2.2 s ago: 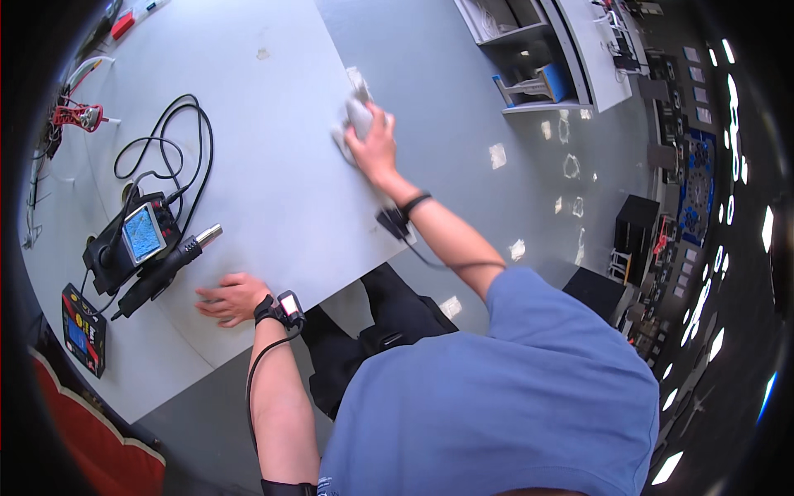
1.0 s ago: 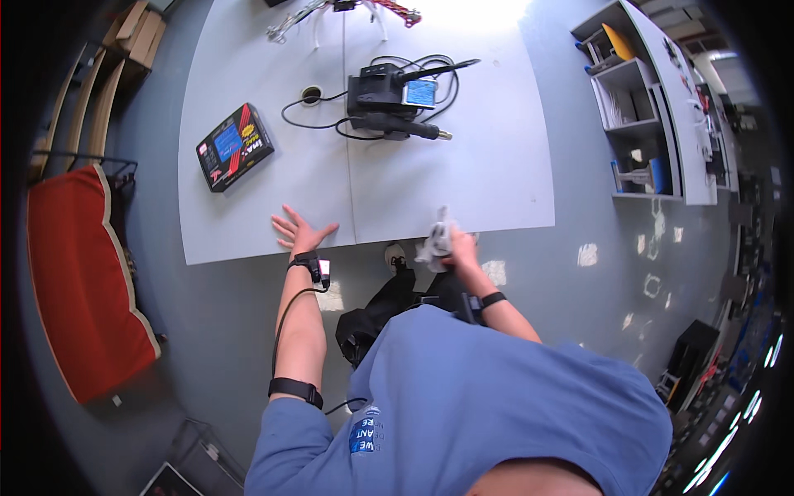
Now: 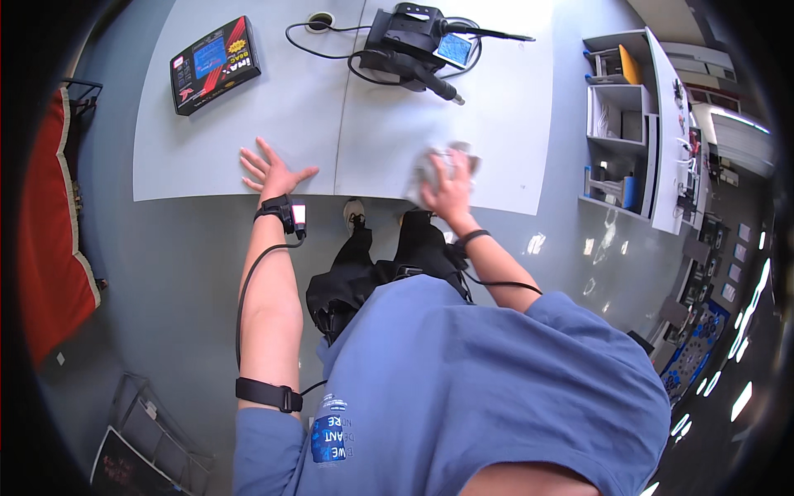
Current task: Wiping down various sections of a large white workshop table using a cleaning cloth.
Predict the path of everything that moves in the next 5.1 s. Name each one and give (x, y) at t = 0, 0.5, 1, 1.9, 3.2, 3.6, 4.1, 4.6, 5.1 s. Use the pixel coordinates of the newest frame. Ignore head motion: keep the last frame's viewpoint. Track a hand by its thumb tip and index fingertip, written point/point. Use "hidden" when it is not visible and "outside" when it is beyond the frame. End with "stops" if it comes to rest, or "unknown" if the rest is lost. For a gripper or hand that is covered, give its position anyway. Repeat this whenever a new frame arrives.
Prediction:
light gray cleaning cloth: (443, 174) (428, 134) (338, 141) (376, 171) (321, 147) (238, 163) (210, 165) (306, 115) (198, 178)
right hand: (428, 183)/(435, 155) (409, 134)/(428, 107) (321, 159)/(309, 134) (363, 191)/(357, 165) (372, 164)/(375, 133) (378, 169)/(381, 136) (376, 166)/(379, 135) (376, 168)/(379, 135) (384, 170)/(386, 137)

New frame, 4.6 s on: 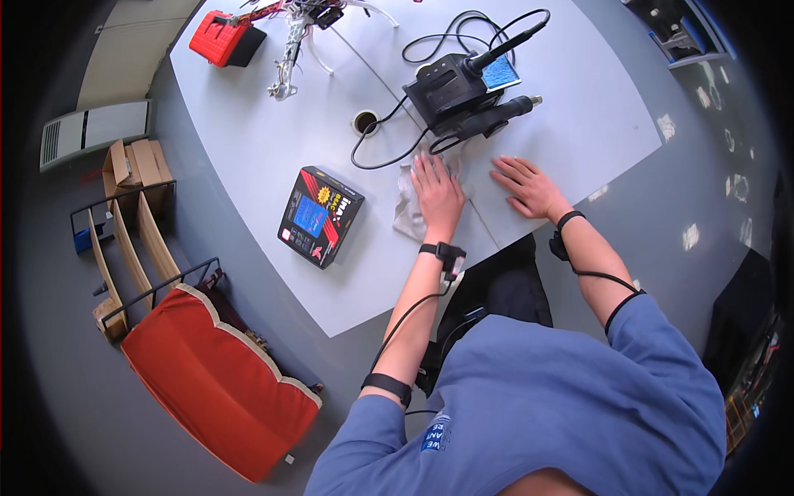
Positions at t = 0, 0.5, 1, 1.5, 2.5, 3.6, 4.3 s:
light gray cleaning cloth: (424, 196) (372, 291) (375, 285) (382, 286) (379, 280) (315, 279) (358, 283)
black and red iMAX charger box: (320, 216) (320, 216) (320, 216) (320, 216) (387, 216) (446, 216) (301, 213)
left hand: (452, 178)/(434, 156) (374, 281)/(353, 275) (376, 267)/(353, 263) (389, 264)/(363, 255) (391, 260)/(367, 248) (321, 267)/(301, 257) (384, 279)/(376, 254)
right hand: (512, 198)/(494, 171) (519, 195)/(501, 168) (519, 192)/(499, 166) (352, 229)/(284, 224) (411, 242)/(363, 202) (450, 239)/(438, 180) (343, 223)/(298, 215)

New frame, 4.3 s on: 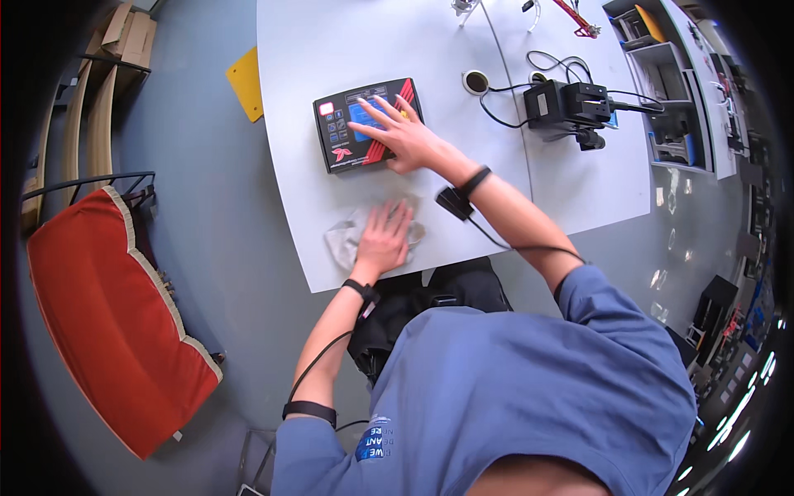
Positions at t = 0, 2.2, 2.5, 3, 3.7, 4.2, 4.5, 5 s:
light gray cleaning cloth: (370, 236) (272, 173) (293, 205) (289, 171) (294, 182) (333, 228) (331, 228) (296, 180)
left hand: (402, 239)/(407, 209) (273, 153)/(253, 156) (263, 209)/(268, 199) (251, 188)/(258, 156) (255, 194)/(263, 165) (343, 221)/(319, 205) (345, 225)/(320, 202) (307, 169)/(278, 154)
right hand: (392, 162)/(352, 127) (529, 206)/(541, 186) (528, 201)/(540, 182) (340, 260)/(353, 233) (352, 213)/(347, 232) (483, 192)/(474, 184) (480, 177)/(473, 176) (450, 156)/(454, 152)

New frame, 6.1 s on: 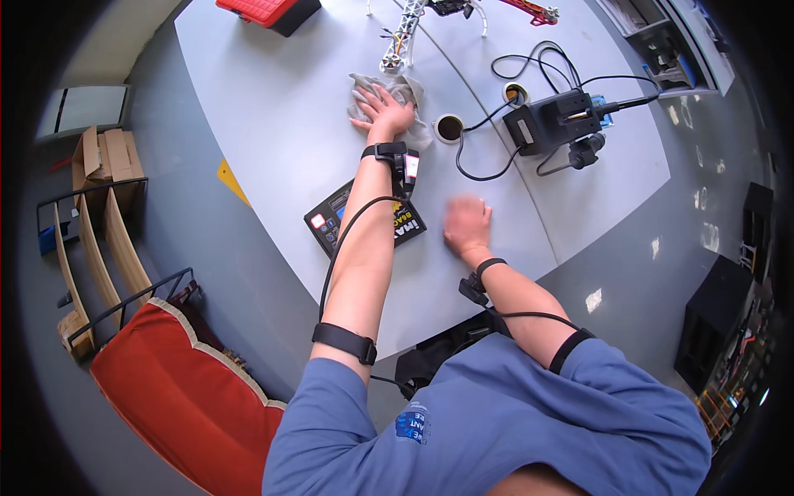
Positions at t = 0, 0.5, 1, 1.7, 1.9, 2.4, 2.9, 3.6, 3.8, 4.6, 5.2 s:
light gray cleaning cloth: (390, 107) (418, 126) (394, 149) (516, 219) (548, 213) (546, 211) (537, 222) (635, 150) (617, 124) (626, 132) (616, 92)
left hand: (414, 100)/(371, 83) (444, 132)/(405, 106) (416, 165)/(389, 135) (530, 234)/(515, 198) (552, 233)/(549, 196) (555, 226)/(546, 191) (486, 222)/(464, 208) (541, 214)/(480, 224) (549, 224)/(484, 226) (558, 229)/(497, 231) (552, 212)/(525, 217)
right hand: (451, 214)/(453, 207) (447, 214)/(451, 206) (416, 212)/(420, 202) (593, 302)/(589, 302) (583, 307)/(580, 307) (594, 275)/(592, 271) (501, 243)/(506, 215) (622, 146)/(618, 130) (605, 122)/(600, 104) (620, 146)/(611, 129) (612, 107)/(603, 91)

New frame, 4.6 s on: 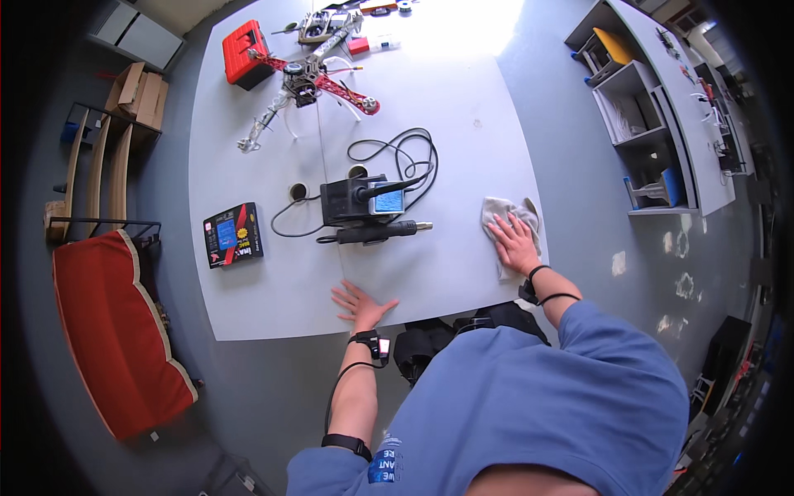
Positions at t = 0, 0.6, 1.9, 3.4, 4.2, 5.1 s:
light gray cleaning cloth: (511, 231) (513, 187) (453, 161) (461, 129) (458, 65) (449, 30)
left hand: (398, 304)/(341, 285) (397, 287)/(364, 281) (469, 268)/(446, 277) (477, 268)/(460, 281) (459, 143)/(447, 164) (455, 96)/(442, 108)
right hand: (500, 244)/(490, 225) (501, 202)/(492, 184) (458, 182)/(435, 175) (482, 136)/(466, 148) (476, 82)/(451, 76) (456, 40)/(439, 35)

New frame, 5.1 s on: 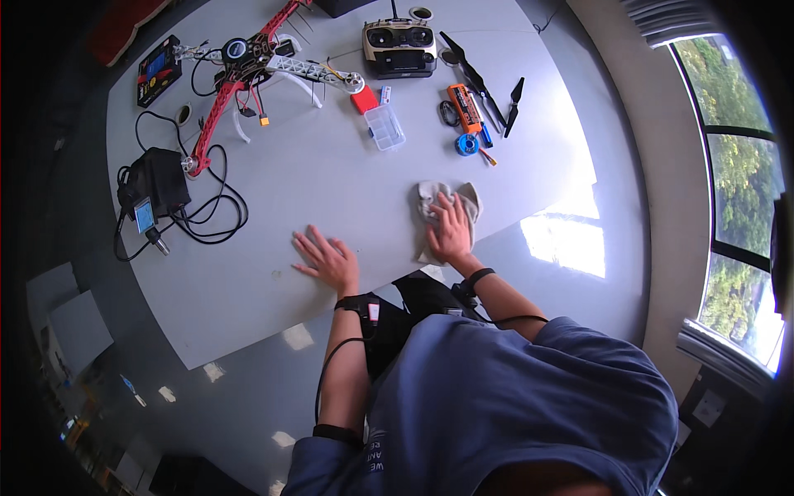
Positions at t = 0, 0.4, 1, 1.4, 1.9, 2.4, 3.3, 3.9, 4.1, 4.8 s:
light gray cleaning cloth: (447, 217) (461, 195) (424, 214) (420, 202) (477, 191) (468, 187) (544, 126) (531, 162) (532, 147) (547, 117)
left hand: (332, 242)/(307, 231) (356, 240)/(327, 228) (357, 237)/(328, 227) unknown
right hand: (431, 228)/(433, 205) (446, 209)/(449, 189) (422, 238)/(412, 222) (423, 224)/(412, 205) (472, 208)/(469, 190) (461, 206)/(457, 187) (537, 124)/(537, 111) (528, 181)/(524, 162) (533, 165)/(523, 150) (546, 106)/(555, 104)

